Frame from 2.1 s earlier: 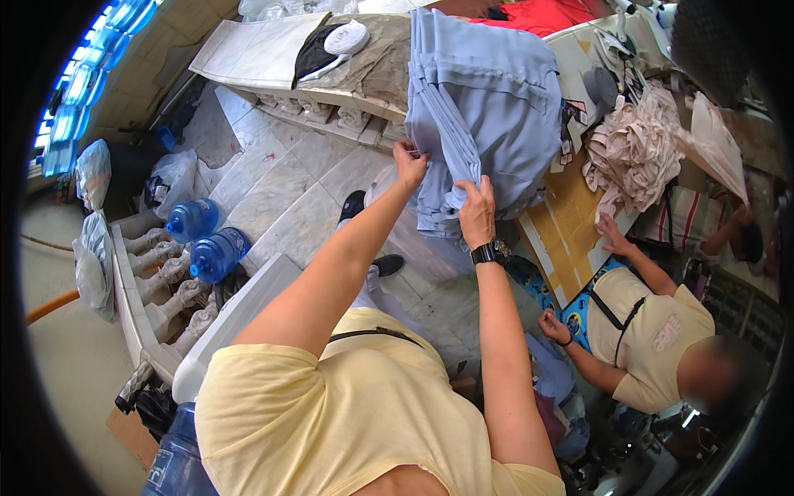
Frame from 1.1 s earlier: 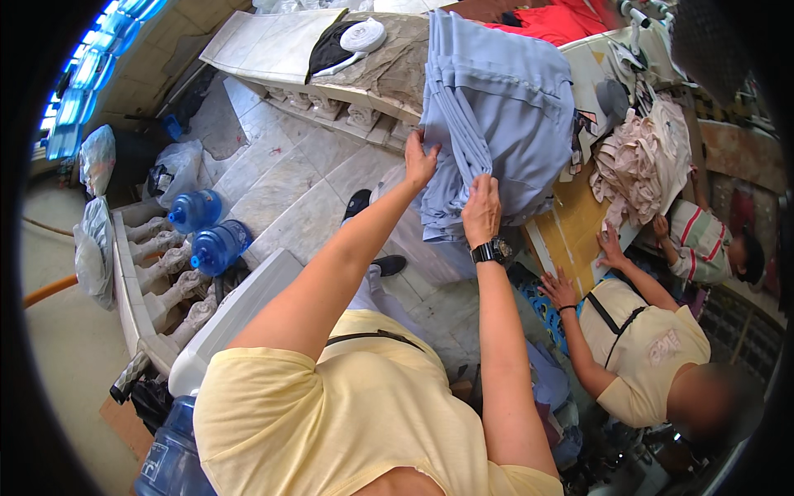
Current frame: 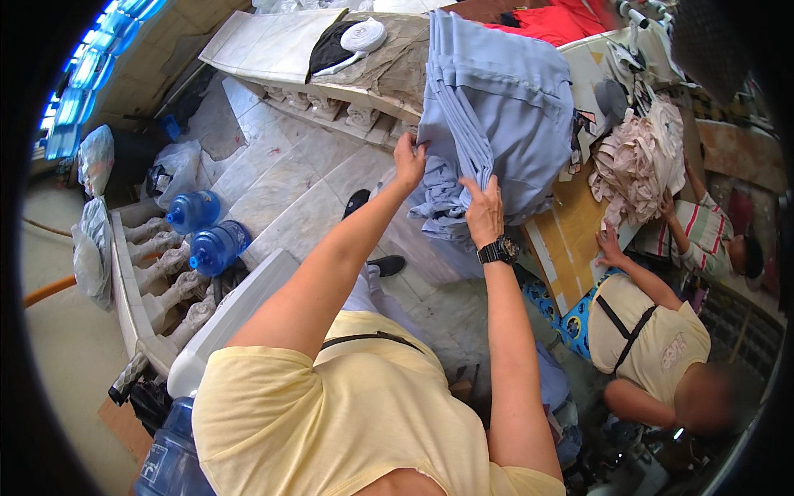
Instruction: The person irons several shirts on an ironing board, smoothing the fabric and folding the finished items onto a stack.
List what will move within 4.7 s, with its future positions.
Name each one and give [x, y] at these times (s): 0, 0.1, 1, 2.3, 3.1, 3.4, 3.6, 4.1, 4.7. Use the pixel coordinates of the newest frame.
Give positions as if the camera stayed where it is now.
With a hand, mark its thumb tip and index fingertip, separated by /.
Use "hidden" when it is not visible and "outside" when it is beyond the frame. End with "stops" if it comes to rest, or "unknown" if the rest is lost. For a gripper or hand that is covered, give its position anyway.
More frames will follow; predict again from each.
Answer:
stack of light blue shirts: [496, 118] [496, 119] [496, 115] [499, 113] [503, 107] [511, 103] [507, 94] [541, 93] [578, 87]
left hand: [426, 145]/[417, 139] [427, 150]/[417, 146] [426, 152]/[419, 144] [441, 149]/[434, 136] [454, 185]/[461, 181] [436, 145]/[438, 139] [470, 133]/[481, 133] unknown
right hand: [478, 196]/[469, 175] [481, 197]/[470, 181] [481, 187]/[482, 177] [481, 186]/[486, 178] [481, 174]/[497, 168] [519, 158]/[529, 149] [503, 165]/[514, 151] [510, 174]/[522, 166] [542, 180]/[542, 170]

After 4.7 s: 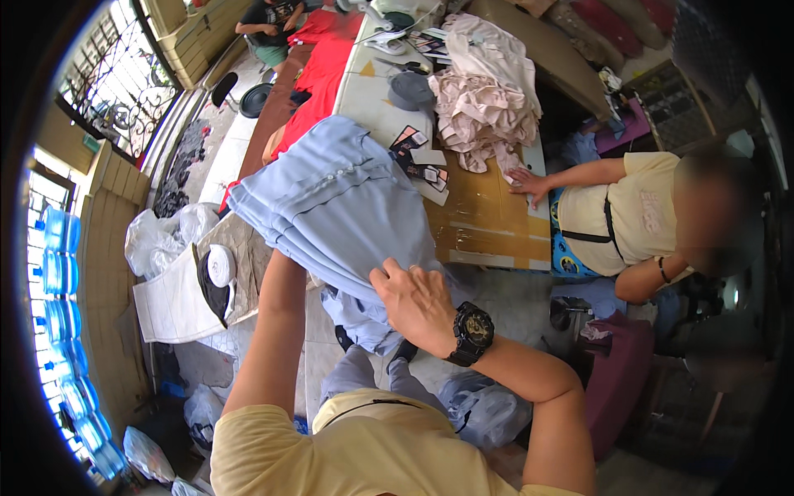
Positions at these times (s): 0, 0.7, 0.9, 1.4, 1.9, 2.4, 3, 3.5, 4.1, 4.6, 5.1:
stack of light blue shirts: [341, 211] [373, 135] [373, 104] [431, 156] [460, 145] [524, 141] [593, 141] stops
light blue buttoned shirt: hidden hidden hidden hidden [596, 294] [596, 294] [596, 294] [596, 294] [596, 294] [604, 304] [646, 321]
right hand: [398, 288]/[390, 283] [585, 162]/[590, 140] [615, 99]/[613, 84] [645, 116]/[641, 106] [648, 147]/[650, 139] [641, 272]/[651, 267] [579, 402]/[579, 402] [603, 392]/[603, 394] [593, 400]/[596, 410] [592, 400]/[593, 410] [623, 366]/[620, 364]

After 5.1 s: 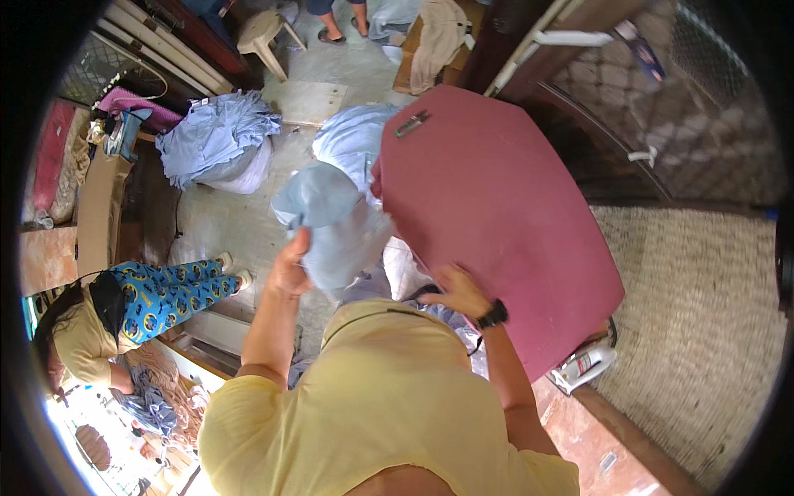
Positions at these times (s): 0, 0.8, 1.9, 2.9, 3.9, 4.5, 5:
light blue buttoned shirt: [333, 226] [526, 241] [516, 247] [569, 233] outside [525, 248] [494, 232]
left hand: [303, 239]/[342, 216] [496, 261]/[508, 246] [419, 204]/[426, 189] [226, 70]/[282, 27] unknown
right hand: [423, 301]/[432, 272] [567, 298]/[578, 292] [600, 304]/[611, 297] [742, 300]/[748, 296] unknown

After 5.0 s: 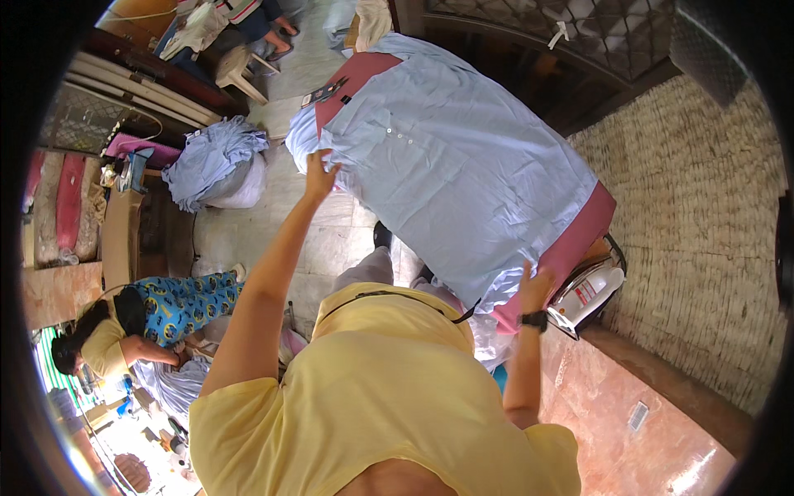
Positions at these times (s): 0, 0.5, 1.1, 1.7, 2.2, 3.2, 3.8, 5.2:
light blue buttoned shirt: [453, 174] [447, 162] [462, 171] [472, 156] [465, 167] [479, 177] [497, 189] [443, 149]
left hand: [340, 165]/[330, 150] [323, 143]/[313, 138] [432, 76]/[425, 68] [417, 47]/[415, 32] [410, 68]/[404, 58] [512, 126]/[522, 123] [535, 252]/[538, 252] [351, 139]/[342, 126]
right hand: [526, 263]/[537, 275] [505, 328]/[515, 326] [579, 189]/[592, 208] [583, 198]/[592, 204] [578, 186]/[586, 200] [496, 299]/[506, 302] [497, 284]/[504, 288] [491, 189]/[504, 184]

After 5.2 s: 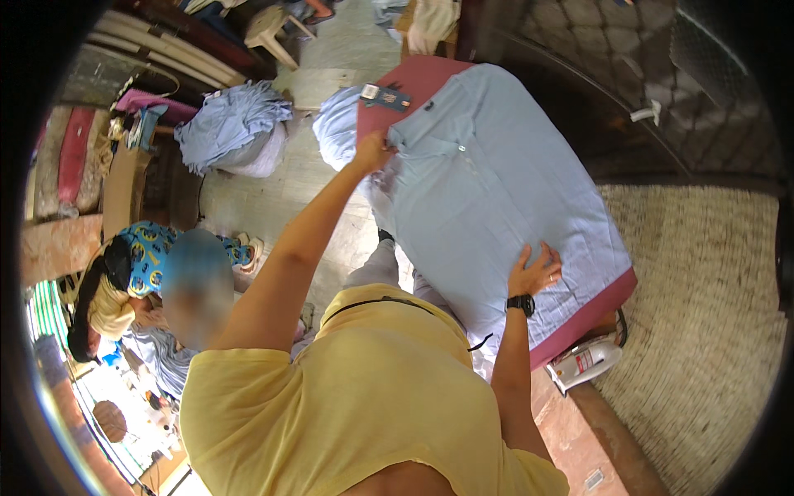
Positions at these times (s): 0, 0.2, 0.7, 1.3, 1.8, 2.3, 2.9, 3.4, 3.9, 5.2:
dark thread snips: [392, 87] [392, 87] [403, 93] [446, 150] [496, 188] [481, 177] [493, 182] [477, 171] [474, 165] [467, 160]
left hand: [395, 151]/[388, 135] [386, 137]/[374, 134] [410, 99]/[404, 84] [452, 152]/[454, 143] [468, 174]/[470, 170] [463, 166]/[469, 166] [451, 177]/[458, 174] [462, 156]/[468, 155] [461, 156]/[464, 155] [452, 149]/[457, 147]
right hand: [529, 246]/[544, 243] [534, 250]/[548, 248] [507, 240]/[527, 233] [434, 151]/[451, 140] [491, 191]/[501, 186] [481, 182]/[484, 181] [490, 184]/[496, 183] [472, 175]/[480, 174] [472, 172]/[478, 172] [462, 167]/[476, 160]

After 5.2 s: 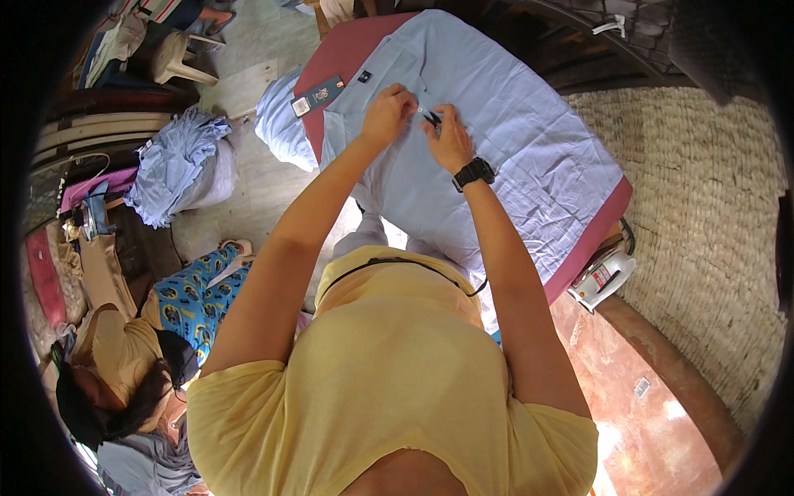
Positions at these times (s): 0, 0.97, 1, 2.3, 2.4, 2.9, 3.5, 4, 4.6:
light blue buttoned shirt: [478, 146] [475, 146] [475, 146] [467, 142] [467, 142] [474, 157] [488, 167] stops
dark thread snips: [431, 118] [425, 114] [426, 114] [325, 107] [325, 55] [348, 47] stops
left hand: [409, 109]/[412, 105] [405, 110]/[412, 105] [405, 111]/[412, 105] [337, 100]/[343, 107] [329, 66]/[329, 70] [353, 45]/[340, 40] [382, 72]/[376, 65] [392, 69]/[385, 60] [459, 121]/[465, 98]
right hand: [425, 124]/[437, 112] [425, 117]/[429, 113] [424, 116]/[428, 113] [363, 123]/[372, 112] [380, 133]/[389, 120] [547, 252]/[554, 253] [565, 218]/[573, 225] [574, 224]/[581, 222] [576, 232]/[584, 231]

